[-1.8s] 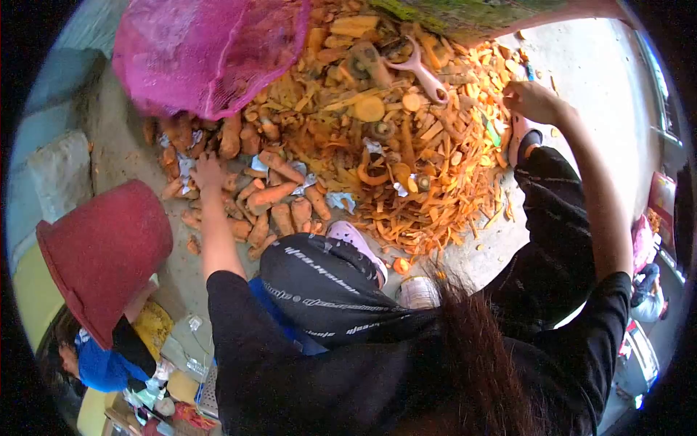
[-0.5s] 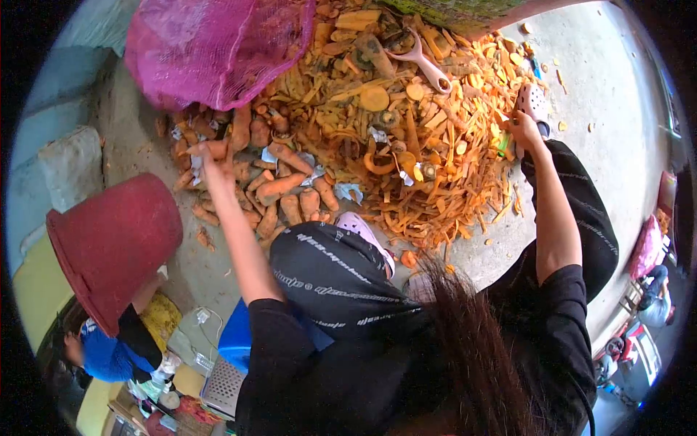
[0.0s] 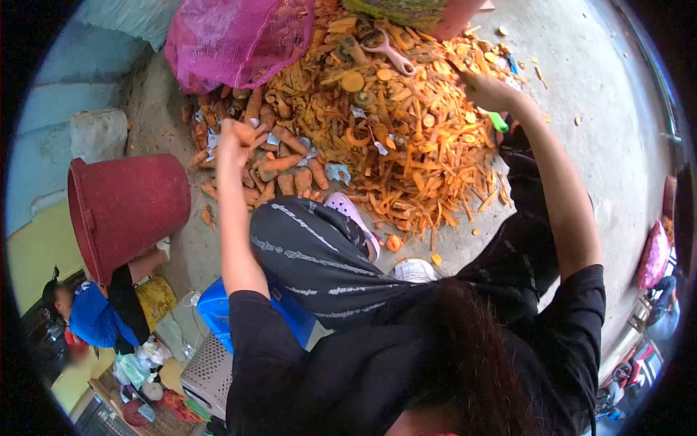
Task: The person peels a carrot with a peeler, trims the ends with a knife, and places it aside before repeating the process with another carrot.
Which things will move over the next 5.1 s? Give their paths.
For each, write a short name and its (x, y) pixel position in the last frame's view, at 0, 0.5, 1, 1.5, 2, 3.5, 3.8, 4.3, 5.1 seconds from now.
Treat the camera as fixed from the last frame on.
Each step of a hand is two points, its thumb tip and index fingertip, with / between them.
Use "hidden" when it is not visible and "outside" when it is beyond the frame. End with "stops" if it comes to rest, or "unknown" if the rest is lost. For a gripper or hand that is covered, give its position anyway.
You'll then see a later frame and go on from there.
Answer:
green-handled knife: (470, 84) (461, 113) (447, 104) (447, 125) (431, 131) (475, 99) (445, 122) (431, 125) (417, 140)
short thick carrot: (243, 133) (242, 162) (244, 115) (398, 142) (402, 152) (404, 139) (396, 146) (401, 143) (398, 140)
left hand: (226, 116)/(247, 119) (251, 163)/(240, 152) (263, 116)/(241, 95) (420, 150)/(404, 131) (426, 159)/(414, 145) (424, 159)/(419, 128) (423, 155)/(407, 133) (417, 157)/(407, 133) (408, 157)/(395, 138)
right hand: (462, 91)/(462, 90) (461, 128)/(464, 124) (445, 117)/(448, 106) (422, 156)/(458, 141) (407, 163)/(450, 152) (457, 120)/(472, 113) (423, 174)/(463, 148) (405, 179)/(450, 147) (401, 170)/(438, 165)

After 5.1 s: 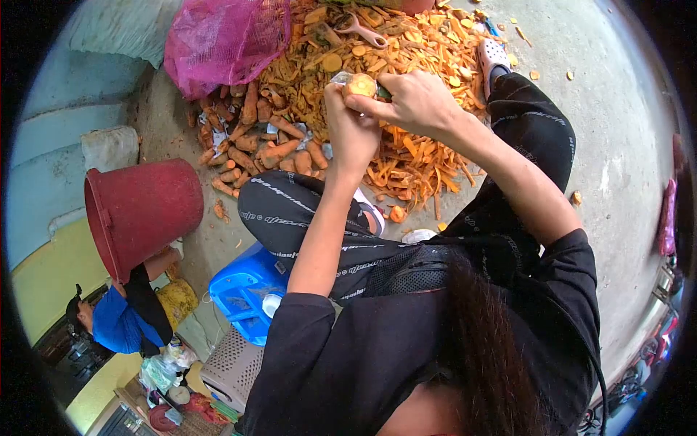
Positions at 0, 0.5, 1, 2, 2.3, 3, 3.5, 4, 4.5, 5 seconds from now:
pink vegetable peeler: (364, 33) (364, 33) (364, 33) (398, 9) (383, 72) (373, 83) (383, 65) (366, 47) (413, 15) (368, 82)
green-handled knife: (381, 92) (403, 53) (382, 61) (374, 78) stops
short thick carrot: (358, 92) (339, 90) (303, 85) (354, 103) (368, 112) (370, 115) (384, 122) (360, 104) (352, 96) (355, 98)
left hand: (372, 105)/(355, 89) (363, 89)/(341, 84) (282, 75)/(306, 66) (329, 82)/(350, 83) (352, 84)/(371, 79) (340, 82)/(367, 80) (358, 91)/(383, 79) (331, 83)/(359, 77) (329, 78)/(359, 76) (336, 87)/(348, 83)
right hand: (354, 108)/(399, 106) (378, 66)/(406, 63) (377, 63)/(381, 55) outside (373, 8)/(384, 41) (350, 34)/(370, 57) (371, 9)/(382, 28) (342, 66)/(365, 55) (386, 8)/(393, 3) (365, 16)/(362, 50)

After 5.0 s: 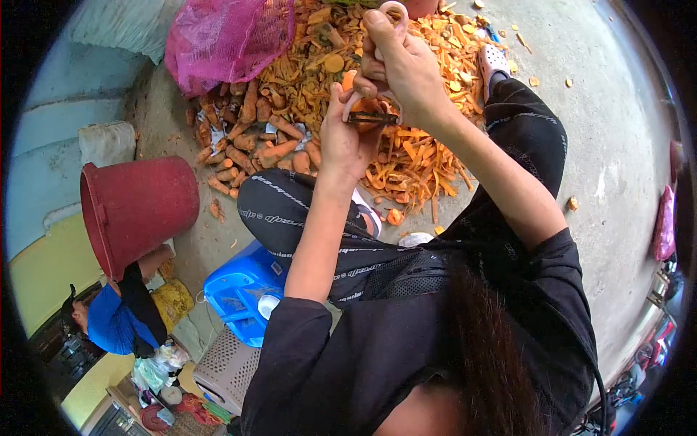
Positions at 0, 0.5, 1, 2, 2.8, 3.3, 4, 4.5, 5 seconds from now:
pink vegetable peeler: (377, 82) (404, 40) (390, 69) (431, 55) (382, 76) (394, 78) (415, 36) (387, 88) (402, 36)
short thick carrot: (359, 98) (388, 115) (381, 118) (356, 103) (376, 118) (380, 117) (369, 110) (362, 104) (389, 118)
left hand: (341, 87)/(353, 83) (352, 88)/(400, 96) (350, 92)/(379, 86) (326, 86)/(357, 81) (351, 83)/(375, 74) (340, 90)/(378, 85) (344, 89)/(371, 87) (329, 87)/(371, 85) (361, 90)/(400, 100)
right hand: (376, 16)/(371, 50) outside outside/(382, 30) (407, 1)/(418, 18) (390, 2)/(386, 29) outside/(396, 25) outside (369, 30)/(378, 57) outside

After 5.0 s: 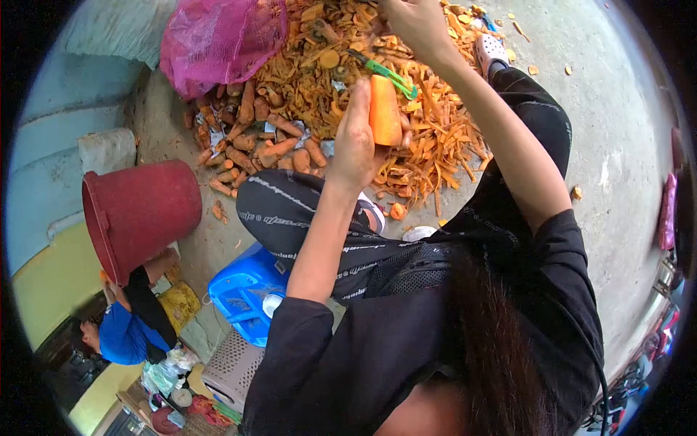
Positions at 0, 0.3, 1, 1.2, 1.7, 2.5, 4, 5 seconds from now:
pink vegetable peeler: (394, 27) (382, 62) (386, 19) (387, 19) (408, 14) (374, 66) (376, 84) (374, 79)
short thick carrot: (384, 111) (355, 102) (382, 118) (360, 107) (351, 105) (373, 115) (351, 96) (351, 102)
left hand: (353, 83)/(394, 92) (323, 82)/(355, 79) (346, 89)/(389, 95) (329, 86)/(356, 85) (315, 86)/(344, 84) (338, 80)/(374, 77) (322, 83)/(358, 78) (313, 83)/(353, 79)
right hand: outside outside/(386, 19) outside outside (385, 13)/(397, 12) outside/(367, 27) (360, 10)/(372, 43) outside/(378, 32)

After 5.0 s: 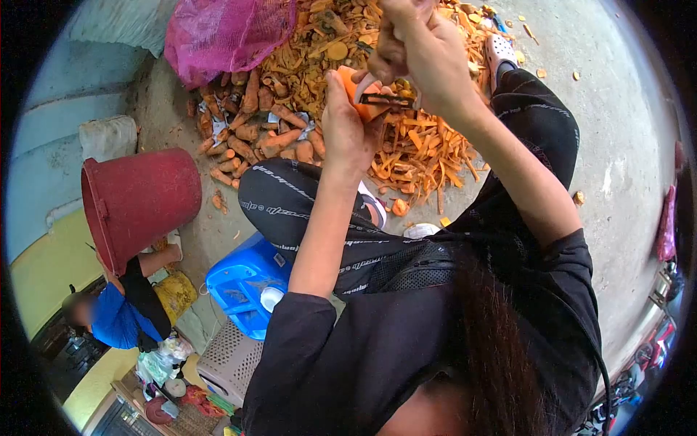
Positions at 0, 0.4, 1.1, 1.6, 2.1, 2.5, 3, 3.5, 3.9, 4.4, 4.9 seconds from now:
pink vegetable peeler: (390, 71) (389, 70) (401, 55) (430, 8) (382, 85) (412, 14) (377, 92) (381, 53) (383, 34) (378, 32) (376, 30)
short thick carrot: (362, 94) (375, 102) (378, 104) (375, 96) (368, 91) (370, 99) (366, 125) hidden hidden hidden hidden
left hand: (324, 73)/(365, 70) (338, 76)/(380, 67) (332, 72)/(380, 67) (340, 68)/(377, 75) (330, 73)/(377, 74) (341, 72)/(367, 69) (321, 80)/(335, 83) (255, 96)/(262, 91) (187, 116)/(189, 118) (233, 96)/(232, 106) (213, 91)/(221, 92)
right hand: outside/(396, 24) outside/(385, 27) outside/(408, 5) outside outside/(387, 32) (381, 28)/(397, 31) (363, 127)/(386, 122) unknown

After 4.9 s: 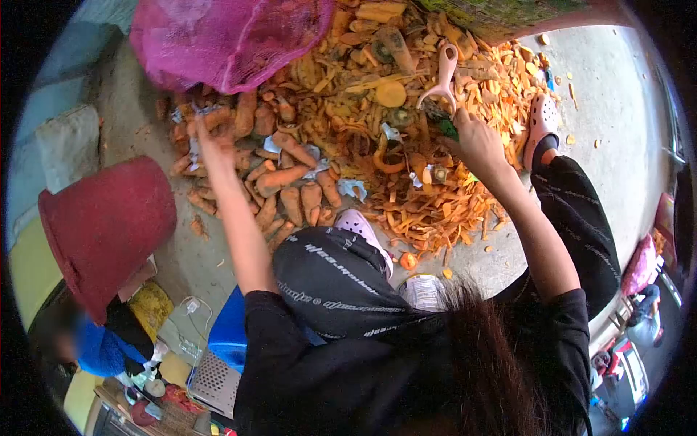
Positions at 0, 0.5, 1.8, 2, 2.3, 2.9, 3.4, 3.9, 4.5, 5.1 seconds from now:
green-handled knife: (448, 128) (498, 149) (526, 251) (516, 251) (498, 256) (542, 217) (616, 295) (552, 287) (538, 308) (527, 315)
tapered carrot: (213, 120) (239, 193) (475, 240) (477, 243) (454, 217) (419, 226) (497, 285) (499, 288) (491, 313) (489, 307)
left hand: (196, 117)/(206, 112) (195, 162)/(205, 161) (452, 231)/(478, 216) (464, 230)/(486, 212) (425, 205)/(471, 184) (366, 214)/(404, 215) (524, 276)/(508, 274) (512, 294)/(522, 268) (496, 327)/(511, 296) (492, 319)/(505, 297)
right hand: (447, 140)/(464, 121) (499, 166)/(505, 145) (478, 299)/(518, 246) (478, 291)/(513, 243) (465, 285)/(499, 246) (517, 246)/(543, 197) (590, 355)/(596, 245) (494, 353)/(543, 260) (486, 364)/(537, 286) (482, 371)/(522, 296)

